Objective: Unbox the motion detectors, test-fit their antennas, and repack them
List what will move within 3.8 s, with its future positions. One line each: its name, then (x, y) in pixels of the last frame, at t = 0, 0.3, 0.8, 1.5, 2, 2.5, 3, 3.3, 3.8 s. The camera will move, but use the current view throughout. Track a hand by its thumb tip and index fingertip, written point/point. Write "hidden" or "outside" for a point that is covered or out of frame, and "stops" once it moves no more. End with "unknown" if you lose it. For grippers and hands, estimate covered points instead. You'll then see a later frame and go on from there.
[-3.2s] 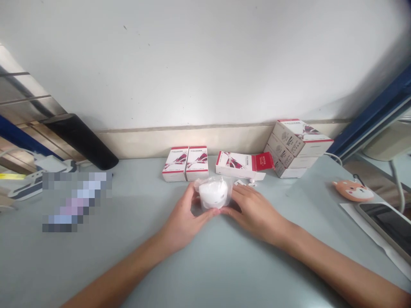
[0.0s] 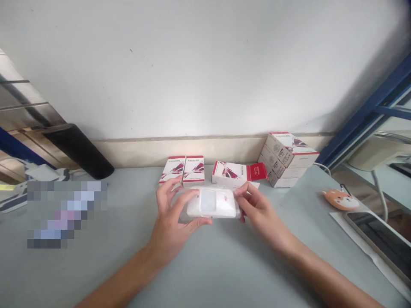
white motion detector in clear bag: (213, 204) (210, 208) (213, 205) (204, 216) (235, 182) (313, 150) (315, 166) (226, 203) (213, 192)
red and white detector box: (234, 174) (234, 174) (234, 174) (234, 174) (234, 174) (236, 191) (239, 214) (215, 233) (216, 230)
left hand: (208, 217)/(198, 196) (208, 211)/(203, 198) (213, 234)/(206, 189) (189, 191)/(188, 226) (222, 164)/(219, 184) unknown
right hand: (236, 193)/(239, 202) (237, 204)/(238, 208) (236, 205)/(237, 207) (235, 231)/(229, 223) (246, 211)/(261, 197) (313, 158)/(347, 168) (337, 191)/(370, 212) (253, 240)/(274, 259) (243, 236)/(233, 217)

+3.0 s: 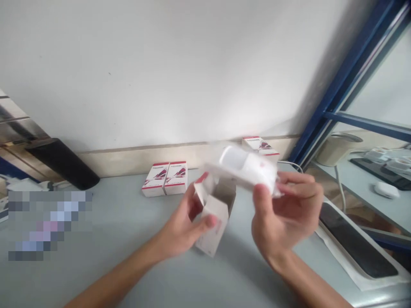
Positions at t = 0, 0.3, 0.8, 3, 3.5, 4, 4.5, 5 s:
white motion detector in clear bag: (246, 168) (185, 202) (178, 194) hidden (172, 216) hidden hidden hidden
red and white detector box: (215, 214) (192, 232) (194, 230) (184, 218) (181, 216) (183, 223) (190, 237) (183, 227)
small white mounting bracket: (217, 196) (217, 196) (217, 196) (217, 196) (223, 195) (177, 218) (184, 232) (175, 242)
left hand: (213, 212)/(212, 182) (195, 244)/(198, 210) (177, 219)/(186, 186) (165, 244)/(173, 180) (166, 221)/(167, 180) (177, 227)/(173, 191) (182, 237)/(178, 195) (179, 222)/(190, 202)
right hand: (257, 185)/(276, 199) (204, 229)/(212, 241) (203, 229)/(191, 213) (200, 227)/(166, 238) (224, 196)/(219, 191) (201, 216)/(198, 219) (197, 214)/(194, 205) (191, 225)/(187, 217)

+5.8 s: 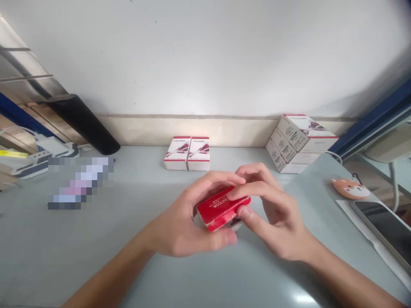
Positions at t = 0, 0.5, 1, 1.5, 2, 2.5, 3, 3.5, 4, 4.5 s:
red and white detector box: (222, 210) (219, 213) (215, 203) (217, 173) (171, 135) (176, 141) stops
red and white detector box: (308, 133) (308, 133) (308, 133) (308, 133) (308, 133) (308, 133) (306, 114) (216, 175) (226, 189) (222, 198)
left hand: (239, 248)/(243, 187) (228, 228)/(239, 184) (216, 188)/(218, 168) (222, 191)/(209, 156) (173, 138)/(154, 115) (172, 134)/(167, 131) (178, 158)/(175, 149) (228, 197)/(212, 161) (229, 211)/(222, 169) (213, 193)/(231, 191)
right hand: (238, 209)/(230, 202) (238, 208)/(228, 204) (219, 221)/(220, 182) (236, 179)/(227, 172) (262, 161)/(254, 149) (312, 137)/(336, 116) (298, 141)/(322, 126) (231, 203)/(237, 169) (225, 214)/(235, 168) (242, 223)/(242, 189)

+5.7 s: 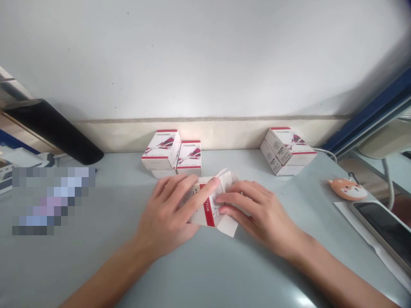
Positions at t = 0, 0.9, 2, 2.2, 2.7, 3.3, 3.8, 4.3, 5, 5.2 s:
red and white detector box: (202, 203) (230, 172) (224, 176) stops
white motion detector with antenna: hidden (286, 157) (241, 226) (234, 222) (235, 220) (229, 221) (239, 232) (226, 212) (221, 218) (222, 219)
clear plastic bag: hidden (295, 155) (293, 174) (269, 164) (269, 167) stops
left hand: (187, 202)/(212, 185) (238, 182)/(241, 159) (237, 225)/(253, 221) (218, 198)/(250, 221) (221, 212)/(251, 221) (217, 213)/(248, 227) (223, 213)/(253, 234) (218, 195)/(234, 230) (211, 201)/(226, 233) (212, 199)/(226, 235)
right hand: (225, 209)/(220, 202) (321, 136)/(304, 145) (323, 130)/(315, 131) (294, 141)/(288, 141) (302, 145)/(290, 135) (243, 181)/(234, 190) (262, 166)/(263, 185) (267, 161)/(286, 185) (329, 135)/(317, 159) (338, 134)/(321, 153)

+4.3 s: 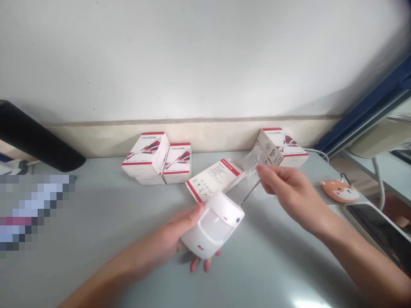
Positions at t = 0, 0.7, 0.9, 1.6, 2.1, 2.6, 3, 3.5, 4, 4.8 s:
white motion detector with antenna: (213, 225) (207, 233) (207, 234) (203, 235) (203, 237) (201, 235) (201, 236) (196, 241) (198, 240) (212, 245)
left hand: (205, 205)/(222, 244) (198, 211)/(214, 247) (198, 209)/(214, 250) (192, 223)/(218, 228) (190, 228)/(216, 229) (189, 222)/(209, 236) (191, 223)/(216, 222) (188, 228)/(214, 234) (185, 226)/(208, 239) (194, 235)/(219, 236)
right hand: (257, 167)/(277, 192) (321, 139)/(309, 164) (330, 138)/(312, 158) (301, 142)/(304, 154) (315, 137)/(313, 154) (300, 146)/(311, 151) (302, 147)/(305, 150) (299, 165)/(293, 177) (246, 204)/(259, 228) (241, 213)/(259, 236)

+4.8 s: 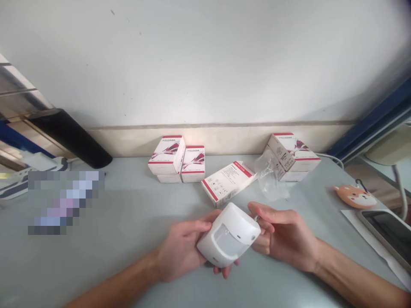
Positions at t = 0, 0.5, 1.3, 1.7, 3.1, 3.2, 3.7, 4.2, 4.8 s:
white motion detector with antenna: (229, 235) (226, 232) (226, 227) (230, 229) (230, 219) (229, 221) (231, 213) (227, 206) (234, 211)
clear plastic bag: (271, 175) (271, 175) (270, 174) (268, 164) (255, 187) (257, 186) (233, 184) (238, 186) (234, 207)
left hand: (212, 225)/(234, 229) (210, 221)/(237, 224) (213, 218)/(235, 218) (217, 227)/(236, 214) (226, 226)/(223, 194) (226, 223)/(229, 199) (217, 215)/(226, 203) (215, 212)/(217, 190) (231, 230)/(231, 205)
right hand: (256, 207)/(272, 229) (261, 198)/(273, 222) (274, 181)/(278, 179) (283, 168)/(287, 170) (254, 209)/(259, 206) (253, 215)/(258, 211) (244, 216)/(239, 208) (240, 219)/(238, 213) (240, 237)/(230, 213)

